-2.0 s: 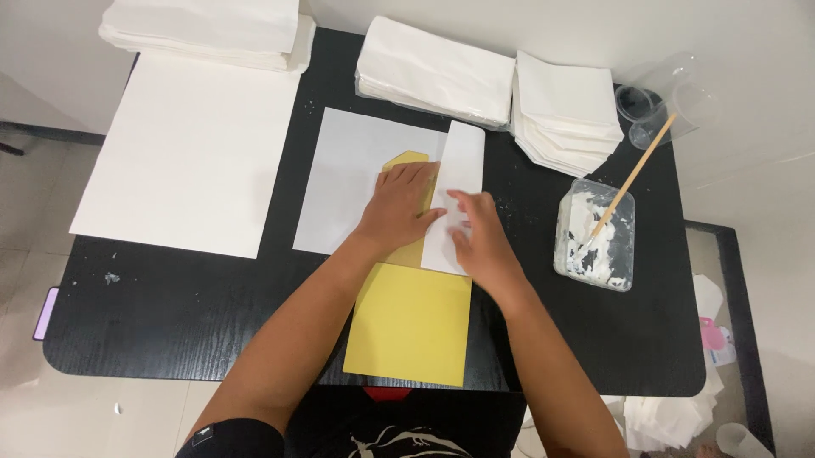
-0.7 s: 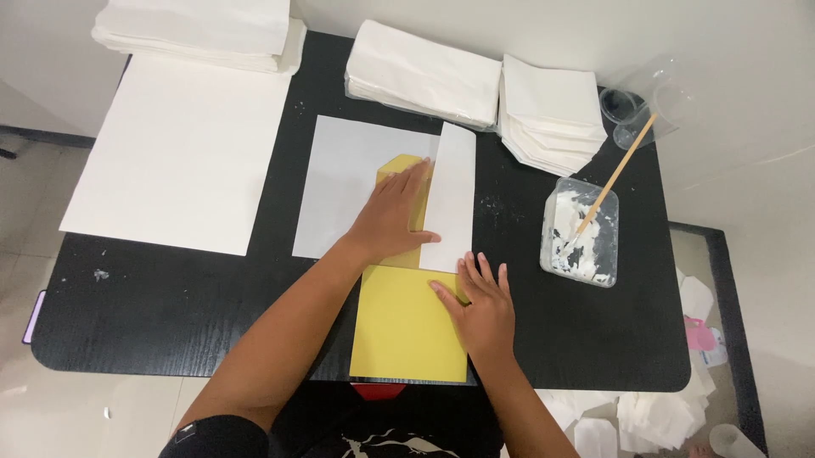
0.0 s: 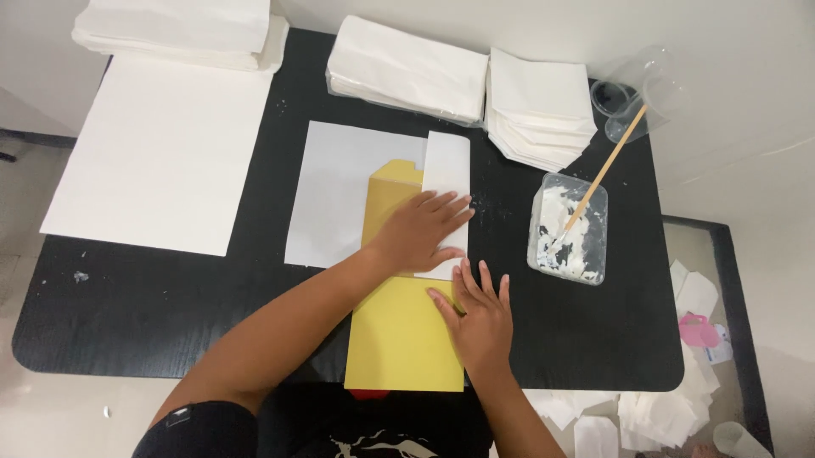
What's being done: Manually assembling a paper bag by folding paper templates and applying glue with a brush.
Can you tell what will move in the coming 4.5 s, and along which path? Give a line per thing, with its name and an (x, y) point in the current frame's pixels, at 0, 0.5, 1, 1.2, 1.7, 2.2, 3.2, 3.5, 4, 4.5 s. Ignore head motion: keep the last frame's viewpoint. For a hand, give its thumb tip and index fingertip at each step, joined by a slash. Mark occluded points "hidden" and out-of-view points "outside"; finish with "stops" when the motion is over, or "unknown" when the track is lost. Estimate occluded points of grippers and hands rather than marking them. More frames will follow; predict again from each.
left hand: (462, 253)/(472, 211) (475, 215)/(469, 176) (464, 246)/(466, 208) (464, 245)/(467, 208) (480, 227)/(476, 187) (467, 246)/(463, 206) (472, 219)/(472, 177) (470, 231)/(477, 198) (455, 259)/(468, 230) (434, 298)/(430, 284)
right hand: (428, 295)/(454, 271) (429, 294)/(455, 270) (430, 294)/(456, 271) (430, 294)/(456, 271) (431, 293)/(456, 270) (429, 295)/(455, 272) (429, 296)/(454, 273) (451, 289)/(454, 271) (458, 290)/(455, 271) (445, 235)/(448, 227)

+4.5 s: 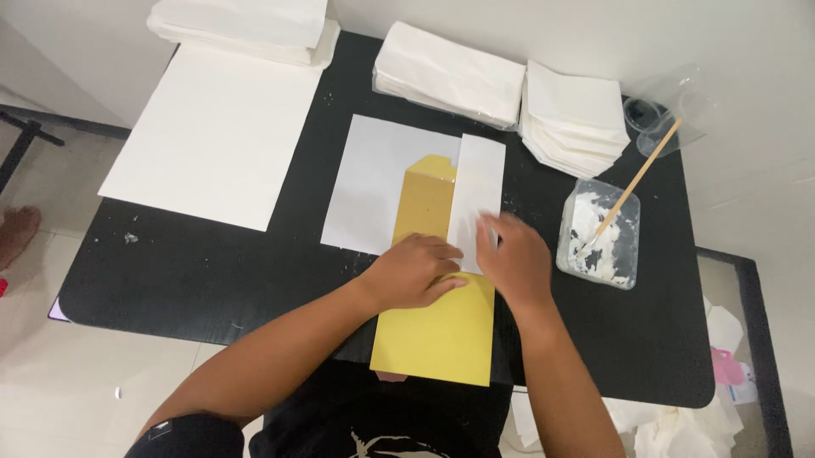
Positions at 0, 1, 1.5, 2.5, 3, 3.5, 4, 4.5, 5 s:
white paper sheet: (415, 191) (418, 188) (422, 192) (451, 196) (450, 196) (450, 197) (452, 189) (453, 195) (451, 197)
left hand: (461, 286)/(457, 274) (363, 183)/(331, 144) (371, 175)/(364, 174) (455, 200)/(449, 211) (449, 230)/(453, 220) (457, 232)/(453, 195) (448, 229)/(448, 194) (447, 232)/(441, 201) (450, 230)/(436, 210)
right hand: (477, 226)/(478, 220) (451, 204)/(461, 179) (451, 205)/(462, 179) (464, 207)/(459, 181) (469, 205)/(471, 175) (464, 207)/(460, 179) (409, 190)/(411, 169) (402, 145)/(409, 127) (399, 170)/(407, 154)

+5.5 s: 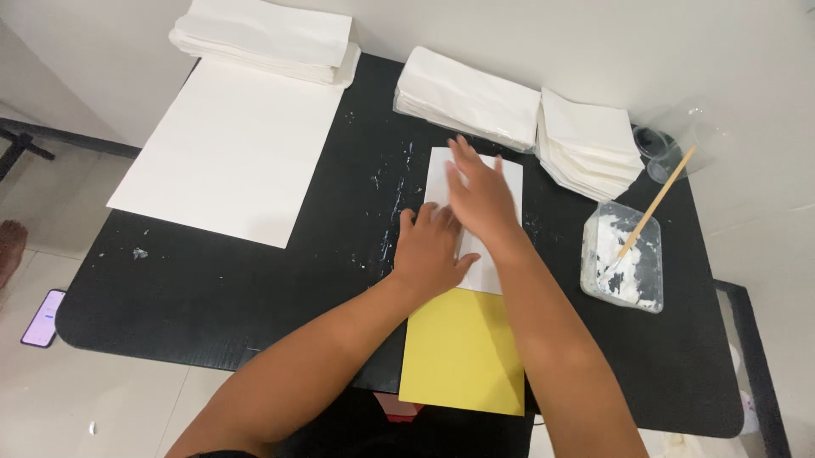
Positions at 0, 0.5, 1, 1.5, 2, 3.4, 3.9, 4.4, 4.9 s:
white paper sheet: (471, 219) (477, 220) (489, 229) (500, 240) (503, 240) (474, 231) stops
yellow cardboard template: (465, 298) (465, 298) (482, 312) (497, 323) stops
long wooden glue brush: (653, 207) (653, 207) (653, 207) (653, 207) (653, 207) (653, 207) (653, 207) (664, 214) (758, 212)
left hand: (475, 257)/(460, 223) (487, 259)/(466, 227) (506, 292)/(483, 238) (507, 291)/(491, 246) (470, 251)/(476, 235) (518, 333)/(518, 292) (520, 333)/(520, 289) (519, 332)/(520, 288) (514, 335)/(524, 289)
right hand: (452, 169)/(456, 150) (511, 311)/(521, 278) (518, 313)/(528, 280) (531, 321)/(536, 283) (528, 323)/(531, 288) (689, 214)/(689, 222) (653, 212)/(652, 214) (658, 217)/(659, 208) (720, 225)/(720, 224)

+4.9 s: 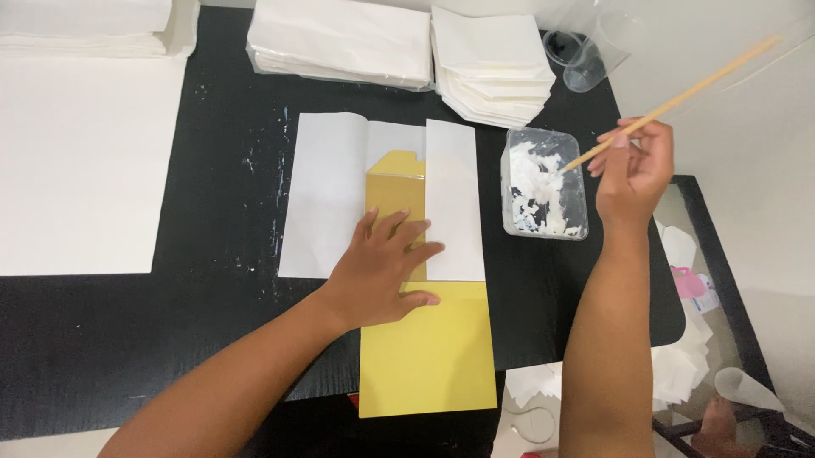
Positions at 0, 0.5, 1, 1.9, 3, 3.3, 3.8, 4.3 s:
long wooden glue brush: (662, 109) (674, 116) (692, 120) (682, 116) (381, 149) (372, 172) (376, 190) (376, 189)
left hand: (435, 302)/(438, 249) (435, 301)/(439, 249) (434, 300)/(438, 249) (436, 301)/(438, 251) (428, 297)/(424, 240) (424, 296)/(414, 228) (427, 296)/(408, 247) (424, 297)/(406, 246)
right hand: (626, 133)/(626, 132) (632, 140)/(630, 135) (650, 145)/(648, 134) (633, 153)/(639, 131) (336, 178)/(343, 146) (328, 209)/(332, 173) (324, 220)/(325, 192) (327, 222)/(326, 191)

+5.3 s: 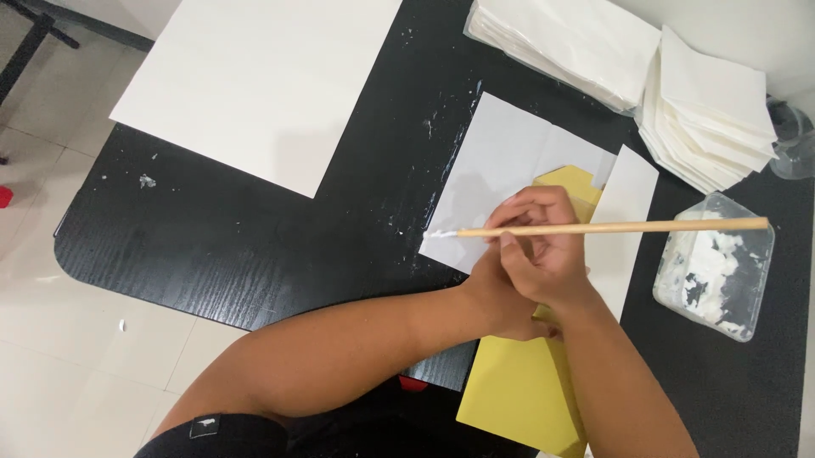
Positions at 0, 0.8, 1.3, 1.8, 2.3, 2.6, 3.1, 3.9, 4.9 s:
long wooden glue brush: (596, 228) (598, 205) (598, 209) (593, 222) (581, 229) (639, 193) (592, 144) (608, 152) (622, 150)
left hand: (561, 336)/(552, 273) (558, 331)/(560, 276) (554, 330)/(558, 271) (560, 331)/(552, 273) (560, 331)/(541, 280) (563, 332)/(569, 272) (564, 336)/(574, 277) stops
right hand: (500, 233)/(514, 204) (512, 216)/(529, 189) (510, 213)/(526, 186) (500, 231)/(512, 204) (488, 247)/(496, 219) (531, 199)/(547, 169) (505, 182)/(506, 147) (507, 180)/(511, 148) (521, 168)/(524, 140)

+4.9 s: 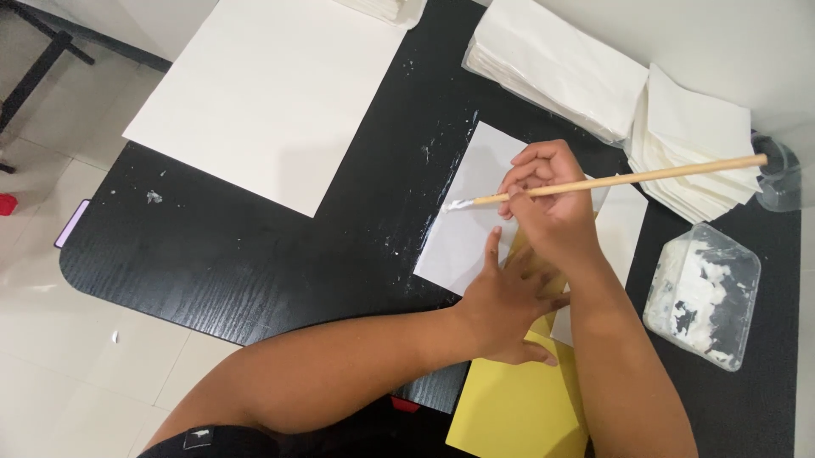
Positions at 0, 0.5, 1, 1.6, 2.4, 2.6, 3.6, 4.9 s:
long wooden glue brush: (607, 182) (595, 193) (608, 187) (573, 203) (602, 143) (597, 138) (600, 145) (613, 160)
right hand: (513, 195)/(516, 169) (507, 198)/(510, 172) (524, 178)/(533, 150) (483, 229)/(476, 198) (528, 155)/(541, 140) (525, 150)/(536, 140) (524, 162)/(532, 149) (540, 147)/(546, 136)

